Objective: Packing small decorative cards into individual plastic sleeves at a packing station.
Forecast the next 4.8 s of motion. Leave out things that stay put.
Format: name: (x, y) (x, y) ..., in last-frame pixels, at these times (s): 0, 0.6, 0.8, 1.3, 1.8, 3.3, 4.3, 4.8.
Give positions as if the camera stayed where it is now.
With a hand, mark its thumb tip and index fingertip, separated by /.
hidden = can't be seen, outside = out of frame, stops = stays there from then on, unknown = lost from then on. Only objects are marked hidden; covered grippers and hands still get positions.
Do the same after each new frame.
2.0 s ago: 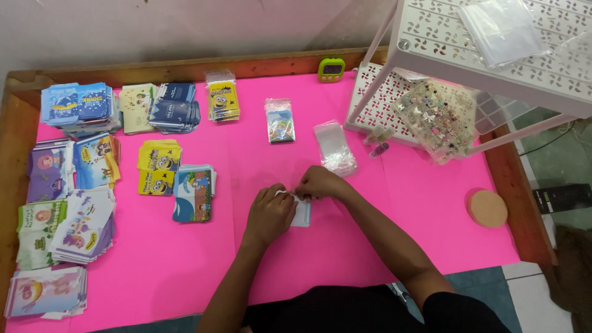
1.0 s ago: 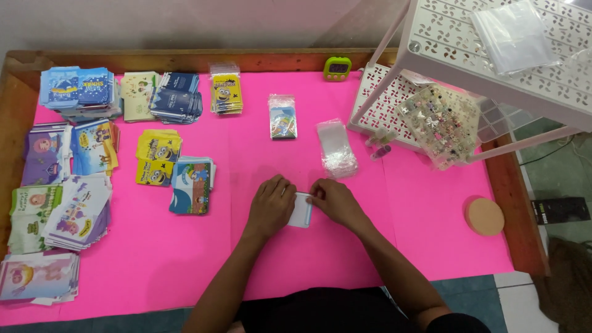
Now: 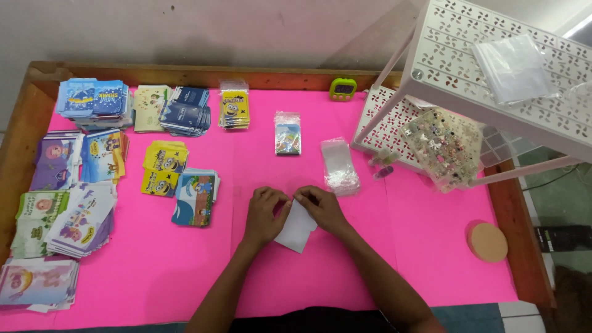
blue cartoon farmer card: (296, 226) (300, 223) (301, 222) (300, 230) (303, 223) (287, 194) (300, 186) (301, 186)
left hand: (289, 203)/(289, 202) (291, 204)/(290, 206) (291, 207)/(290, 208) (292, 205)/(290, 207) (295, 206)/(292, 206) (272, 187)/(270, 185) (293, 200)/(288, 193) (293, 201)/(288, 206)
right hand: (297, 196)/(294, 194) (300, 193)/(299, 193) (302, 193)/(301, 193) (294, 201)/(295, 201) (303, 192)/(303, 193) (298, 202)/(294, 194) (299, 198)/(313, 172) (295, 204)/(309, 175)

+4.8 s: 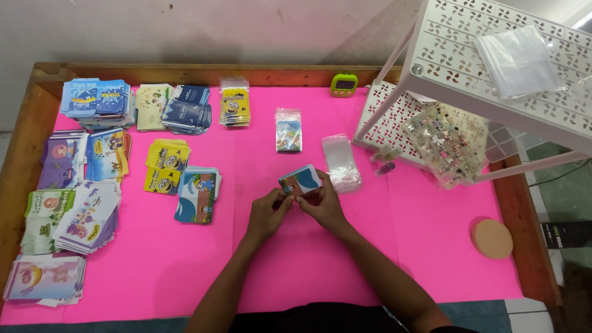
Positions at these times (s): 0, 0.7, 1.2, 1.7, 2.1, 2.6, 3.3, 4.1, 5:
blue cartoon farmer card: (301, 182) (294, 182) (295, 196) (291, 207) (293, 215) (295, 221) (290, 200) (301, 190) (288, 181)
left hand: (293, 197)/(288, 203) (288, 198)/(285, 203) (276, 196)/(281, 193) (272, 191)/(280, 185) (288, 195)/(290, 195) (290, 200)/(290, 201) (276, 186)/(276, 188) (291, 197)/(288, 203) (280, 193)/(277, 202)
right hand: (295, 201)/(309, 171) (308, 191)/(324, 167) (329, 169)/(304, 174) (298, 199)/(296, 184) (295, 200)/(292, 198) (297, 202)/(294, 207) (292, 208)/(295, 199) (296, 204)/(304, 177) (312, 190)/(323, 170)

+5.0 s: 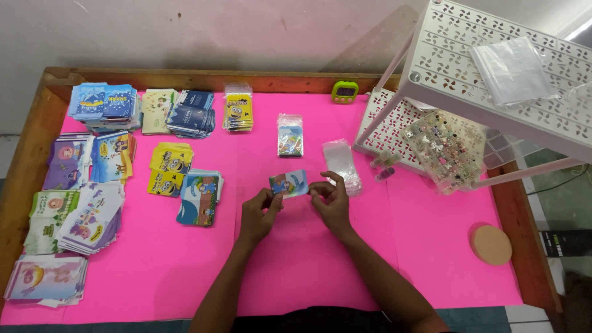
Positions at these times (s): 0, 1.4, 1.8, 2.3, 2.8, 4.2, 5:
blue cartoon farmer card: (289, 184) (290, 217) (293, 221) (297, 206) (290, 214) (295, 214) (286, 208)
left hand: (281, 195)/(278, 205) (293, 204)/(290, 197) (295, 204)/(294, 205) (288, 199)/(288, 199) (291, 199)/(289, 202) (291, 203)/(289, 200) (275, 192)/(279, 193)
right hand: (312, 193)/(324, 174) (299, 202)/(297, 202) (297, 199)/(296, 201) (310, 190)/(308, 194) (298, 202)/(297, 206) (302, 196)/(299, 197) (297, 202)/(294, 202)

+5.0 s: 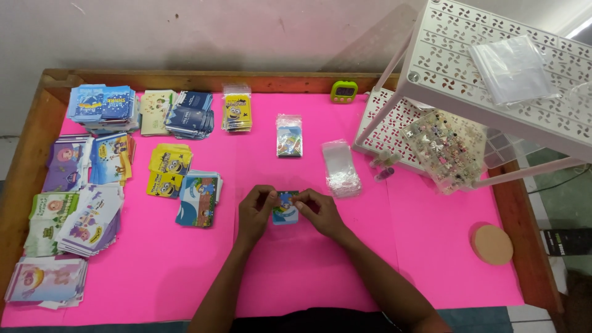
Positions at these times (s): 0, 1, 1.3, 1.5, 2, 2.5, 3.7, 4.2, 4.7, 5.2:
blue cartoon farmer card: (285, 208) (283, 217) (276, 199) (291, 212) (291, 207) (286, 208) (299, 198) (291, 204) (287, 193) (287, 196)
clear plastic sleeve: (340, 168) (340, 168) (340, 168) (340, 168) (339, 167) (285, 202) (265, 179) (283, 188) stops
left hand: (274, 192)/(278, 194) (274, 197)/(275, 199) (261, 190)/(262, 188) (279, 196)/(274, 183) (281, 197)/(280, 192) (271, 192)/(269, 176) (259, 184)/(258, 176) (275, 189)/(277, 178) (273, 190)/(268, 177) (278, 196)/(275, 183)
right hand: (297, 202)/(293, 203) (297, 212)/(300, 217) (312, 198)/(309, 202) (337, 173)/(335, 171) (336, 171)/(338, 170) (290, 208)/(288, 192) (299, 198)/(308, 188) (293, 205)/(300, 190) (299, 200)/(307, 183) (299, 200)/(307, 181)

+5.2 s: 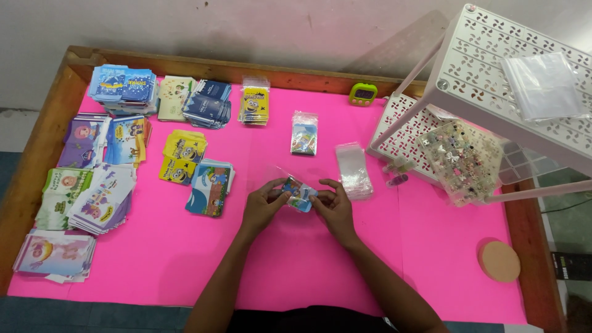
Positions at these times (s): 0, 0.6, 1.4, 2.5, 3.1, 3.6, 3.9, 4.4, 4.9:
blue cartoon farmer card: (299, 194) (300, 191) (305, 189) (303, 193) (292, 183) (305, 189) (306, 185) (315, 200) (315, 200)
clear plastic sleeve: (295, 190) (303, 195) (310, 193) (312, 196) (295, 179) (305, 184) (306, 182) (316, 194) (317, 194)
left hand: (290, 194)/(287, 180) (292, 191)/(288, 187) (301, 196)/(297, 194) (295, 192)/(295, 191) (288, 193)/(282, 185) (298, 197)/(296, 194) (300, 195)/(299, 191) (305, 206)/(304, 206) (304, 205)/(303, 205)
right hand: (310, 200)/(320, 181) (308, 202)/(320, 181) (313, 197)/(322, 184) (308, 200)/(314, 191) (333, 184)/(318, 182) (316, 191)/(315, 188) (308, 196)/(311, 189) (319, 186)/(312, 190) (318, 191)/(313, 189)

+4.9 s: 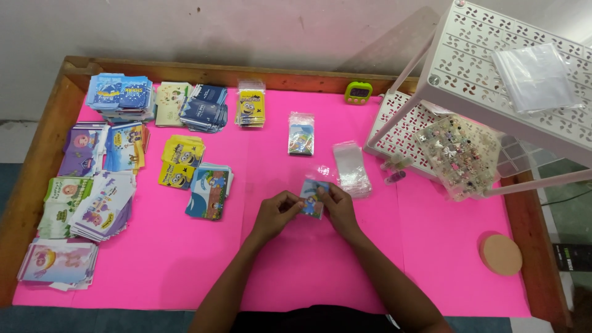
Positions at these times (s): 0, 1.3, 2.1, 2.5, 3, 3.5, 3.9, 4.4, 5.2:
blue cartoon farmer card: (313, 199) (298, 140) (295, 138) (298, 139) stops
clear plastic sleeve: (314, 193) (299, 136) stops
blue cartoon farmer card: (208, 193) (208, 193) (208, 193) (208, 193) (208, 193) (208, 193) (206, 190) (205, 193) (302, 205)
left hand: (302, 204)/(301, 204) (276, 187)/(285, 190) (278, 188)/(284, 191) (281, 189)/(284, 192) (281, 189)/(283, 191) (240, 180)/(229, 174) (227, 181)/(219, 179) (223, 182)/(221, 185) (293, 199)/(290, 207)
right hand: (316, 190)/(311, 188) (304, 149)/(308, 142) (278, 163)/(285, 146) (278, 165)/(293, 146) (278, 166)/(295, 145) (289, 207)/(304, 179) (298, 214)/(308, 189) (299, 214)/(308, 190) (323, 225)/(315, 198)

